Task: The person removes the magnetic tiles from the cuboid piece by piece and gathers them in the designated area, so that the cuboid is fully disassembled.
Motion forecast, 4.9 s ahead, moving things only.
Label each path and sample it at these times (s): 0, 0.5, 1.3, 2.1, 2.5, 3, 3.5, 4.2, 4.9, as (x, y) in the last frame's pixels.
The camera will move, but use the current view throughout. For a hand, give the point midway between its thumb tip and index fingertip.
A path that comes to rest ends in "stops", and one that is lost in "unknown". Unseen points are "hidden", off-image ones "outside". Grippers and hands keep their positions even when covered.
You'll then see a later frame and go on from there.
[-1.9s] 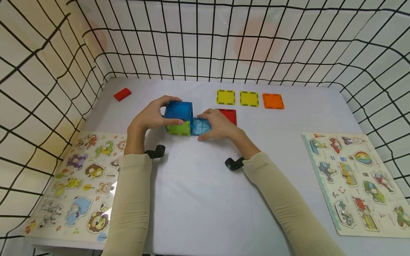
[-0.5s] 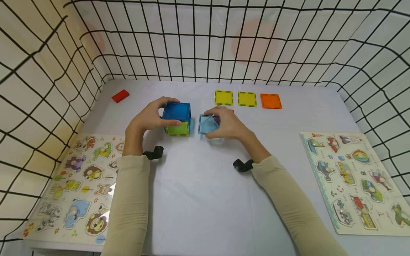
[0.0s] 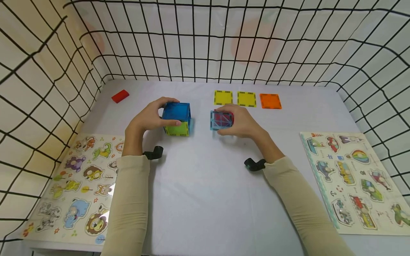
light blue square magnetic tile: (222, 120) (232, 119) (245, 118) (249, 118) stops
dark blue square magnetic tile: hidden hidden (176, 111) (177, 112) (185, 112) (189, 113) (190, 113) (190, 112) (193, 111)
yellow square magnetic tile: hidden hidden (176, 128) (178, 128) (185, 129) (189, 130) stops
right hand: (219, 122) (231, 120) (244, 119) (248, 120) (246, 113) (224, 113) (207, 112) (199, 113) (201, 112)

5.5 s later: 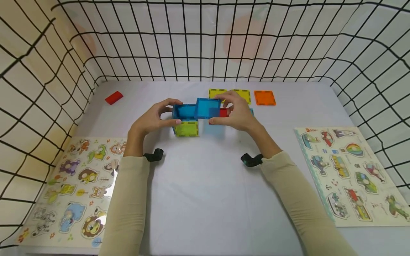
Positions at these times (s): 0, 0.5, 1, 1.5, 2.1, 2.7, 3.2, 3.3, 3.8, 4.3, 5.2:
dark blue square magnetic tile: (208, 108) (235, 105) (259, 107) (268, 112) (269, 117) stops
right hand: (215, 109) (242, 106) (265, 108) (275, 112) (275, 117) (273, 111) (249, 109) (243, 110) (215, 116) (205, 119) (194, 122)

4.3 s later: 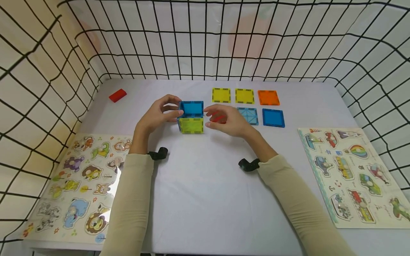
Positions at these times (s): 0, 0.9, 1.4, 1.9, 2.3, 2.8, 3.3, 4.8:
yellow square magnetic tile: (191, 126) (191, 125) (191, 126) (197, 126) (209, 124) (221, 129) (224, 134) (221, 139)
right hand: (208, 118) (197, 121) (196, 123) (203, 123) (214, 121) (226, 123) (228, 130) (225, 121)

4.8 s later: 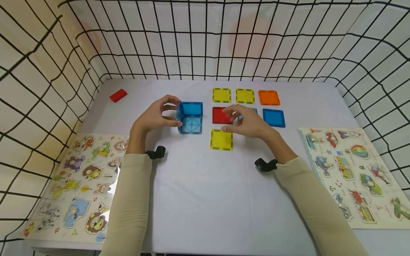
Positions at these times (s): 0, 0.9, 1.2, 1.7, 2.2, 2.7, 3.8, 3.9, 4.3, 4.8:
dark blue square magnetic tile: (192, 109) (192, 109) (192, 109) (191, 111) (191, 111) (193, 109) (226, 113) (229, 115) (240, 121) (247, 130)
right hand: (224, 121) (207, 108) (204, 108) (197, 106) (197, 106) (199, 105) (233, 107) (237, 108) (247, 112) (253, 121)

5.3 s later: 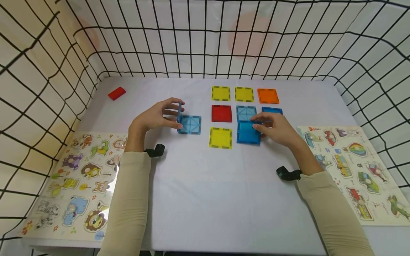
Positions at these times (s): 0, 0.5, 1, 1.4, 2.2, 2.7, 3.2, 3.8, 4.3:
right hand: (254, 124) (252, 137) (253, 139) (252, 129) (225, 120) (210, 119) (205, 118) (196, 122) (192, 126)

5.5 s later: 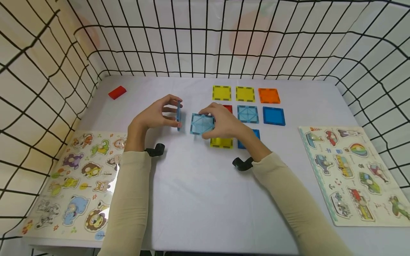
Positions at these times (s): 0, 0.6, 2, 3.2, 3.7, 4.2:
light blue square magnetic tile: (202, 124) (237, 123) (277, 136) (278, 140) (278, 139) hidden
light blue square magnetic tile: (179, 117) (178, 116) (179, 116) (197, 128) (204, 151) hidden
left hand: (185, 113) (184, 115) (185, 117) (205, 130) (212, 153) unknown
right hand: (203, 125) (237, 124) (276, 138) stops

